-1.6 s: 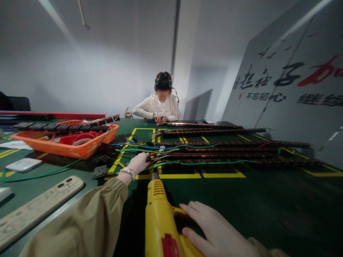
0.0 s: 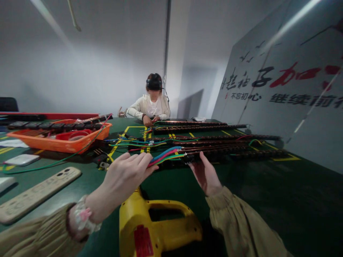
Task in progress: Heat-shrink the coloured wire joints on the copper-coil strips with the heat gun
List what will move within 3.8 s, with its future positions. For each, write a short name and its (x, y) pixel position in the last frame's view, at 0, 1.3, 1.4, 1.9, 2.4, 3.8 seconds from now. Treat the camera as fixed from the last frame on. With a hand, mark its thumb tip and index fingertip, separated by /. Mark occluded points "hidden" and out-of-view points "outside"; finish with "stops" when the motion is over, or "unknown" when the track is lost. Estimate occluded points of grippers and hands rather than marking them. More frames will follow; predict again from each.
yellow heat gun: (147, 227) (147, 227) (147, 227) (147, 224) (158, 207) (168, 228)
copper-coil strip with coloured wires: (228, 150) (200, 167) (200, 169) (201, 169) (201, 168) (199, 174)
left hand: (156, 166)/(146, 165) (128, 171)/(127, 174) (127, 172)/(126, 177) (126, 173)/(125, 165) (127, 167)/(124, 166) (117, 190)/(111, 191)
right hand: (200, 150)/(197, 149) (168, 180)/(173, 173) (165, 187)/(168, 175) (162, 208)/(151, 202) (170, 191)/(167, 190) (194, 248)/(192, 220)

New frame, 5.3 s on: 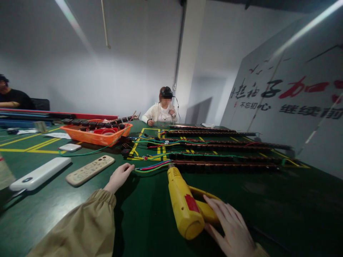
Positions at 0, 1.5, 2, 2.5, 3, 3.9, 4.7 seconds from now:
yellow heat gun: (186, 203) (184, 205) (176, 205) (151, 212) (150, 217) (177, 202) (163, 207)
left hand: (135, 165)/(133, 171) (137, 167)/(135, 175) (137, 170)/(133, 178) (139, 168)/(137, 175) (137, 165)/(135, 173) (137, 164)/(133, 173) (136, 162)/(133, 170)
right hand: (207, 220)/(206, 197) (205, 225)/(208, 210) (194, 226)/(200, 209) (171, 233)/(171, 211) (173, 241)/(171, 215) (199, 222)/(201, 207) (183, 232)/(186, 211)

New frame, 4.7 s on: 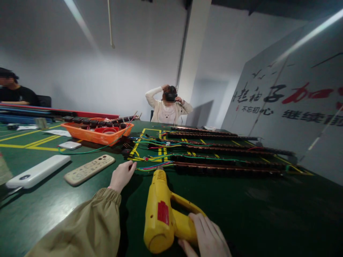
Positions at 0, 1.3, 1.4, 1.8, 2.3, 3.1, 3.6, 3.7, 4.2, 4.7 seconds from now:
yellow heat gun: (162, 211) (169, 212) (174, 207) (178, 206) (164, 212) (147, 217) (173, 212) (178, 207) (181, 204) (158, 211)
right hand: (184, 239)/(187, 217) (187, 235)/(190, 220) (193, 231)/(198, 219) (195, 227)/(202, 217) (181, 235)/(190, 226) (167, 250)/(176, 224) (192, 233)/(200, 222) (195, 227)/(204, 220) (196, 225)/(206, 218) (174, 242)/(185, 227)

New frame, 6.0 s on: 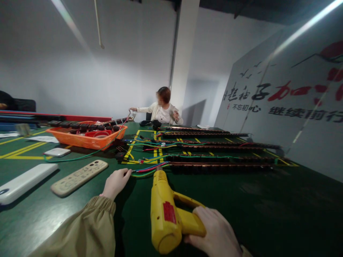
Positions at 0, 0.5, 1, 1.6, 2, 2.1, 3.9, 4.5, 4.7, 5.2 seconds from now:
yellow heat gun: (167, 211) (173, 204) (171, 204) (145, 216) (141, 220) (140, 220) (173, 206) (171, 205) (171, 205) (179, 203)
right hand: (185, 239)/(193, 223) (190, 227)/(198, 217) (189, 229)/(195, 220) (159, 255)/(174, 227) outside/(170, 228) outside/(171, 228) (180, 247)/(170, 250) (178, 195)/(172, 187) (177, 191)/(173, 186) (183, 191)/(181, 189)

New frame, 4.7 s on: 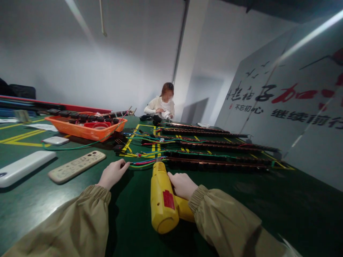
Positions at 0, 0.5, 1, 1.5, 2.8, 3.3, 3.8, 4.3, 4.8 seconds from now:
yellow heat gun: (166, 198) (174, 196) (165, 202) (133, 210) (169, 198) (145, 208) (129, 212) (157, 205) (173, 198)
right hand: (172, 185)/(169, 180) (178, 186)/(177, 184) (170, 189)/(171, 188) (144, 195)/(146, 191) (174, 185)/(174, 185) (154, 192)/(154, 188) (140, 197)/(142, 191) (165, 191)/(166, 189) (178, 185)/(178, 186)

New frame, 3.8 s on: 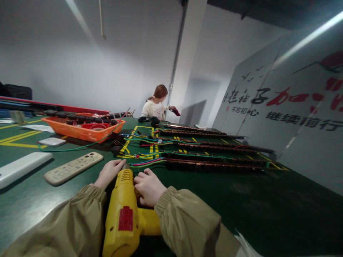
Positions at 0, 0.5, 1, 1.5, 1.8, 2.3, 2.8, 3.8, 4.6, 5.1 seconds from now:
yellow heat gun: (125, 213) (154, 205) (169, 199) (144, 210) (128, 214) (138, 210) (169, 197) (129, 211) (162, 198) (167, 200)
right hand: (137, 198)/(139, 192) (162, 192)/(162, 190) (175, 186)/(175, 187) (152, 195)/(153, 191) (139, 198)/(140, 192) (148, 196)/(149, 191) (174, 186)/(175, 186) (140, 197)/(141, 191) (168, 187)/(168, 186) (171, 187)/(172, 188)

